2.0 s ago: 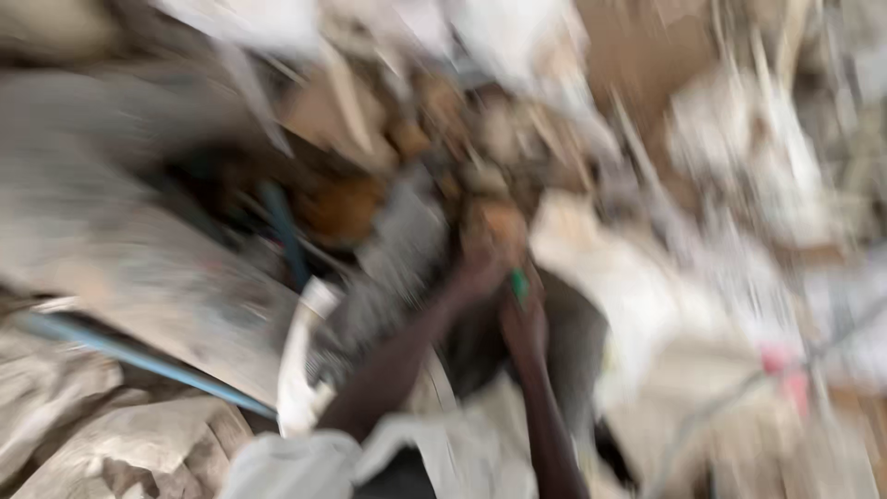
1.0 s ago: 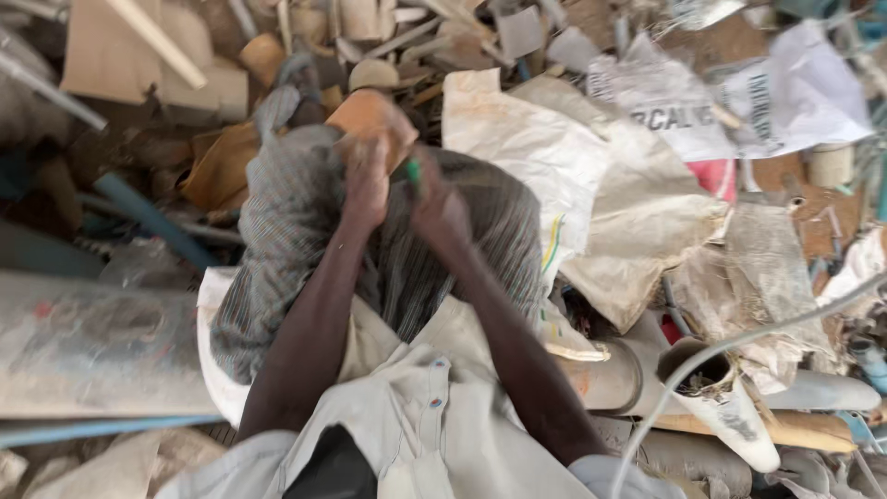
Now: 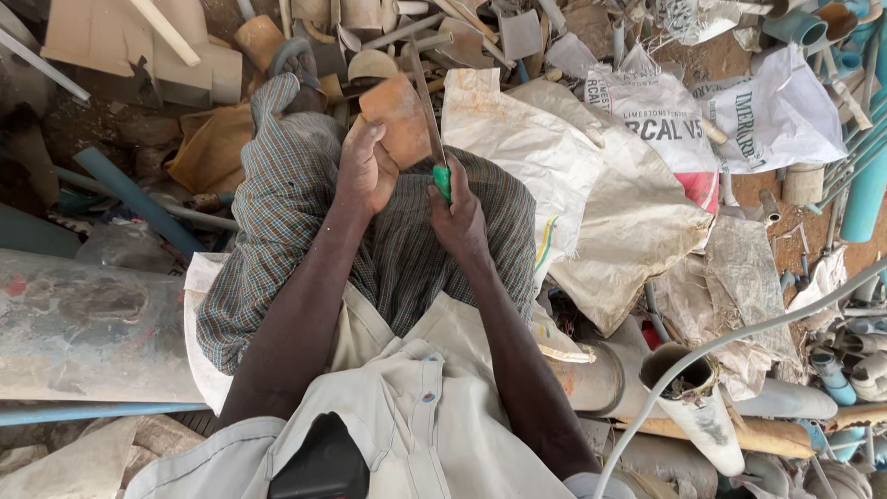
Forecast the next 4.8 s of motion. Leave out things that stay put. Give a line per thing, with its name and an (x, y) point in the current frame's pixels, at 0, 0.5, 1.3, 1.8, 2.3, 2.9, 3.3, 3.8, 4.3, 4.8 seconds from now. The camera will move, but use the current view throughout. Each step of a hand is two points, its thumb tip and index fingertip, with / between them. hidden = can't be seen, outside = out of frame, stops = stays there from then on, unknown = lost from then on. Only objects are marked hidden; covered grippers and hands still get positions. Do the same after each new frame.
short orange pipe piece: (398, 119) (390, 123) (394, 131) (380, 128) (387, 108) (395, 124) (415, 109) (374, 128) (409, 114) (374, 129)
knife with green handle: (438, 159) (438, 157) (425, 183) (414, 161) (419, 176) (422, 172) (454, 155) (416, 164) (463, 141) (419, 169)
left hand: (379, 122)/(389, 104) (378, 113)/(400, 103) (391, 116)/(388, 113) (376, 112)/(388, 106) (383, 114)/(390, 117) (415, 122)/(420, 133) (422, 123)/(425, 132) (414, 126)/(422, 145) (434, 135)/(424, 155) (419, 132)/(422, 145)
right hand: (431, 187)/(446, 151) (437, 186)/(445, 152) (427, 184)/(427, 160) (416, 183)/(422, 167) (424, 182)/(433, 151) (441, 184)/(441, 150) (445, 166)/(453, 130) (431, 179)/(440, 144) (452, 176)/(461, 157) (426, 171)/(432, 135)

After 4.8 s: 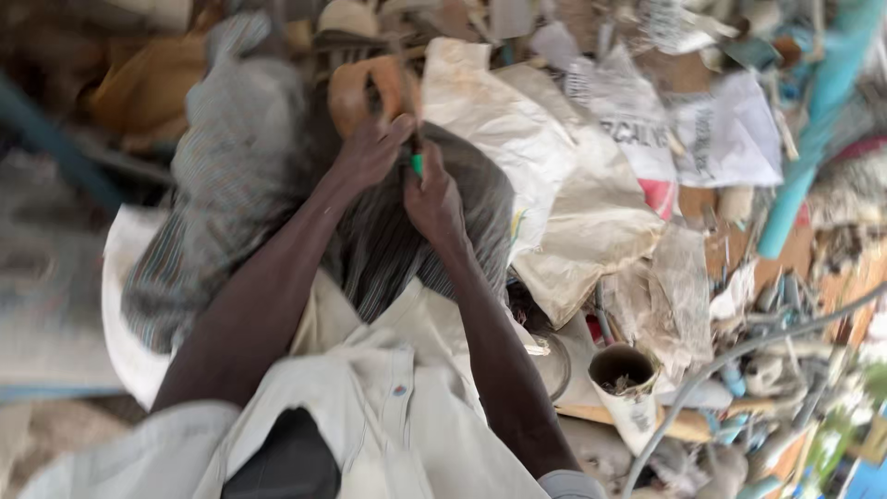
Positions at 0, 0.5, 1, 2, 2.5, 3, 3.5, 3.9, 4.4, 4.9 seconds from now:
short orange pipe piece: (371, 94) (406, 84) (396, 92) (412, 129) (375, 105) (394, 91) (358, 108) (395, 92) (363, 88) (378, 94)
knife with green handle: (416, 150) (456, 118) (438, 152) (464, 135) (411, 167) (442, 139) (390, 177) (429, 160) (408, 148) (420, 152)
left hand: (422, 109)/(418, 122) (438, 122)/(415, 141) (422, 126)/(407, 126) (419, 110)/(433, 125) (386, 81)/(423, 91) (414, 95)/(411, 86) (385, 78)/(403, 71) (409, 87)/(392, 76) (402, 75)/(397, 80) (386, 91)/(361, 76)
right hand: (422, 154)/(436, 116) (444, 160)/(461, 139) (431, 154)/(443, 132) (441, 149)/(450, 130) (410, 187)/(424, 146) (425, 178)/(439, 131) (405, 185)/(407, 132) (420, 176)/(430, 126) (418, 172)/(425, 125) (409, 177)/(417, 126)

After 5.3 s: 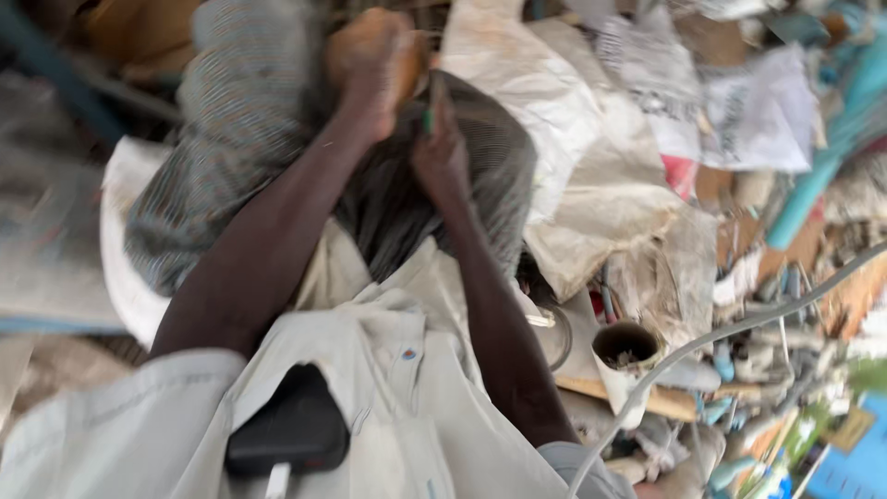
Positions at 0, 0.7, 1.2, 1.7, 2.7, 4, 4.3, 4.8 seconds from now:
short orange pipe piece: (376, 55) (345, 64) (389, 53) (363, 56) (361, 15) (343, 1) (338, 4) outside
knife with green handle: (428, 109) (387, 134) (424, 127) (400, 136) (390, 80) (392, 91) (390, 95) (400, 89)
left hand: (395, 41)/(360, 47) (370, 37)/(384, 21) (386, 44)/(362, 36) (405, 36)/(411, 22) outside/(366, 28) (373, 16)/(386, 8) (377, 29)/(378, 55) (411, 16)/(417, 36)
right hand: (415, 150)/(429, 106) (401, 154)/(409, 101) (409, 157)/(428, 108) (413, 161)/(424, 105) (507, 83)/(517, 60) (557, 114)/(541, 108) (504, 92)/(492, 80) (570, 108)/(554, 105)

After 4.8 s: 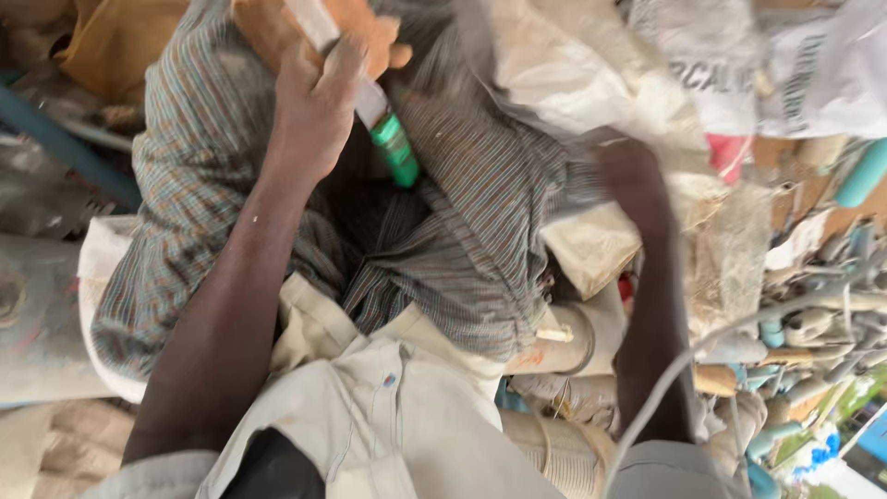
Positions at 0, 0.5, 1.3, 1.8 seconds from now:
short orange pipe piece: (308, 28) (279, 31) (317, 19) (314, 3)
knife with green handle: (378, 116) (354, 116) (380, 101) (382, 90)
left hand: (381, 39)/(392, 55) (341, 30)/(352, 48) (357, 30)/(356, 43) (359, 16)/(356, 35)
right hand: (573, 105)/(556, 101) (624, 185)/(609, 183) (719, 295)/(727, 270) (682, 300)/(674, 291)

